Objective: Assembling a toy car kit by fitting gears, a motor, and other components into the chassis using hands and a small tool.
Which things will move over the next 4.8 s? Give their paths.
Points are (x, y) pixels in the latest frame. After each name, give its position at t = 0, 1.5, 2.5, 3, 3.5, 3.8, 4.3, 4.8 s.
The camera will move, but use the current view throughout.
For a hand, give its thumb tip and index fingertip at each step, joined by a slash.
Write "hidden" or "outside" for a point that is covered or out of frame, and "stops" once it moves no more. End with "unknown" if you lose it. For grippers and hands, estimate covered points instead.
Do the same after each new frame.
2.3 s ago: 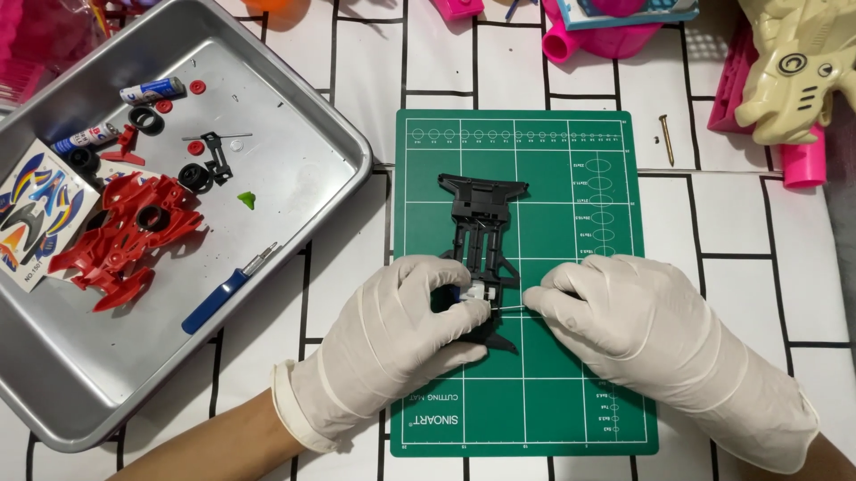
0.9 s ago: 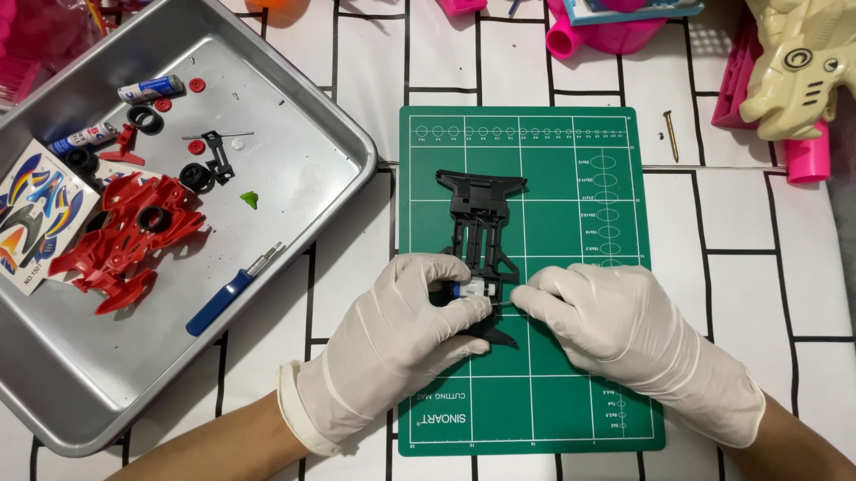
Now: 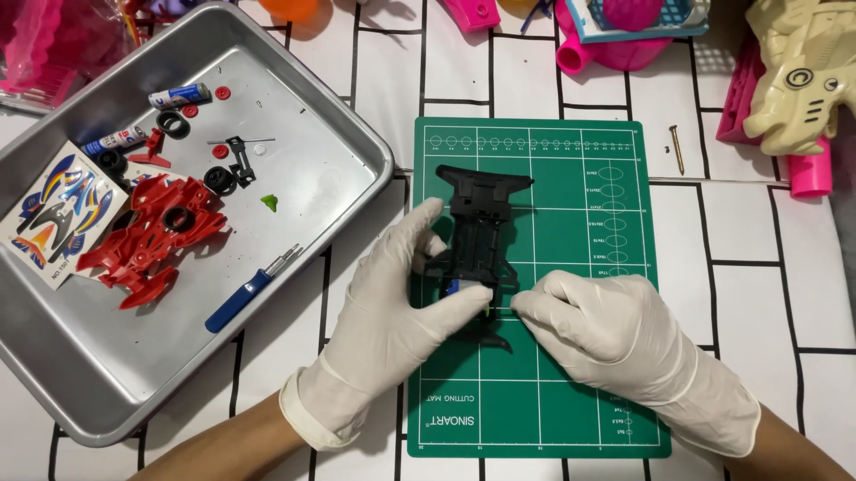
black toy car chassis with motor: (477, 251) (448, 261) (439, 251) (441, 257) (442, 259) (446, 260) (448, 262) (454, 254)
metal axle with black wheel: (506, 309) hidden (529, 298) (519, 307) (515, 311) (514, 313) (505, 318) (516, 304)
left hand: (481, 295)/(446, 209) (481, 315)/(451, 261) (477, 302)/(448, 248) (477, 305)/(450, 247) (479, 306)/(449, 253) (479, 309)/(450, 255) (479, 312)/(452, 255) (460, 282)/(464, 250)
right hand: (525, 303)/(520, 304) (510, 313)/(493, 295) (529, 315)/(523, 286) (519, 321)/(509, 294) (514, 326)/(506, 296) (509, 331)/(502, 299) (501, 336)/(495, 299) (516, 328)/(515, 286)

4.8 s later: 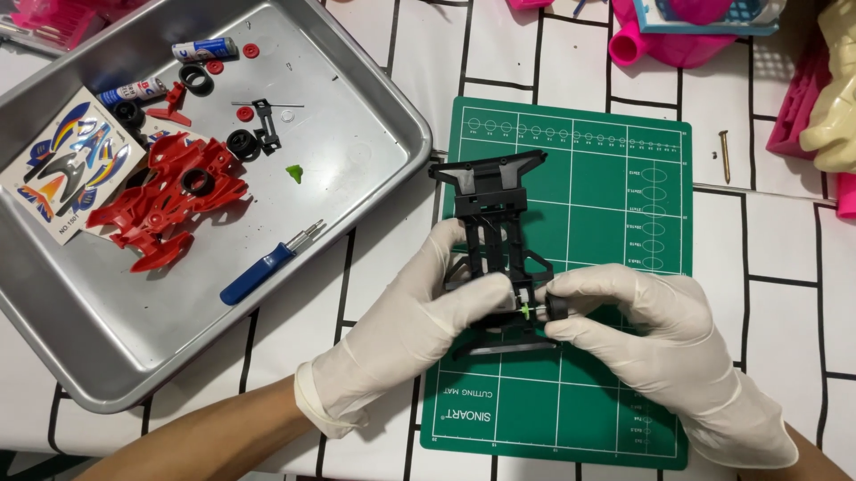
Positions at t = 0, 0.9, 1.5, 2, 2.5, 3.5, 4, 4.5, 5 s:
black toy car chassis with motor: (496, 250) (493, 251) (489, 254) (491, 257) (492, 257) (489, 255) (495, 247) (510, 238) (533, 236)
metal axle with black wheel: (554, 307) (548, 313) (542, 314) (535, 317) (533, 316) (531, 314) (540, 309) (551, 296) (561, 292)
left hand: (505, 281)/(504, 246) (515, 317)/(498, 250) (512, 316)/(498, 250) (515, 317)/(499, 258) (515, 318)/(500, 255) (515, 316)/(501, 252) (522, 311)/(506, 245) (507, 298)/(492, 204) (523, 296)/(512, 181)
right hand: (551, 332)/(556, 288) (548, 342)/(558, 301) (542, 340)/(547, 299) (538, 340)/(540, 301) (537, 336)/(539, 301) (532, 338)/(538, 298) (542, 334)/(547, 292) (551, 317)/(553, 278) (561, 317)/(563, 282)

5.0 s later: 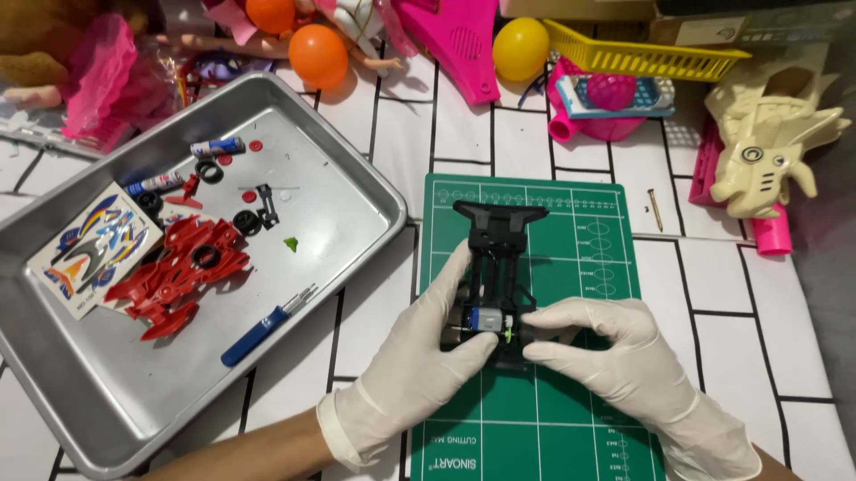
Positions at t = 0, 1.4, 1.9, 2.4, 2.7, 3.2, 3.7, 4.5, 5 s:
black toy car chassis with motor: (495, 285) (511, 330) (519, 336) (521, 337) (524, 330) (512, 310) (502, 314) stops
metal axle with black wheel: (526, 333) (543, 382) (551, 387) (552, 390) (551, 386) (544, 360) (538, 358) stops
left hand: (491, 338)/(474, 240) (514, 382)/(495, 273) (519, 387)/(513, 285) (521, 387)/(511, 291) (519, 375)/(498, 280) (507, 368)/(508, 288) (502, 367)/(505, 321) (332, 265)/(257, 82) (242, 248)/(244, 195)
right hand: (528, 356)/(526, 324) (523, 309)/(529, 299) (537, 295)/(558, 307) (544, 290)/(540, 284) (575, 289)/(571, 286) (544, 376)/(556, 349) (540, 373)/(548, 348) (578, 340)/(558, 302) (570, 347)/(548, 310)

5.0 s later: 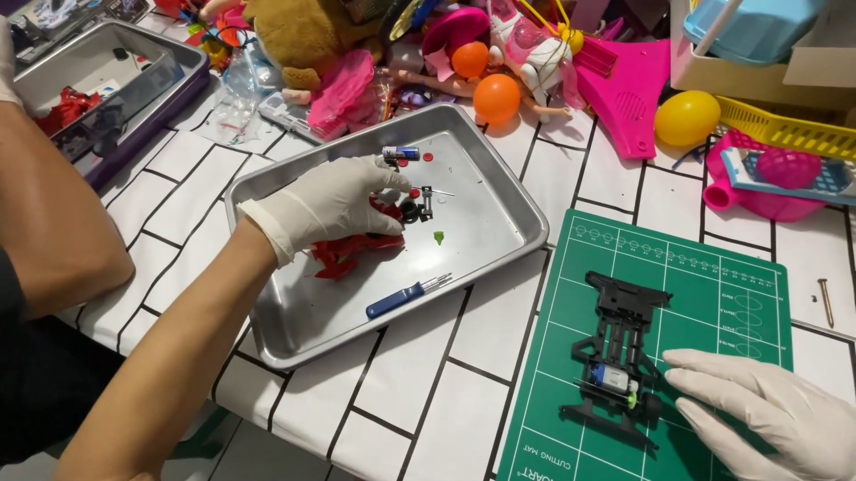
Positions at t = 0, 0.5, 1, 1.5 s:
black toy wheel with tire: (409, 211) (409, 211) (412, 219) (391, 206)
left hand: (398, 229)/(409, 190) (368, 228)/(372, 214) (403, 231)/(414, 210) (383, 217)/(398, 202)

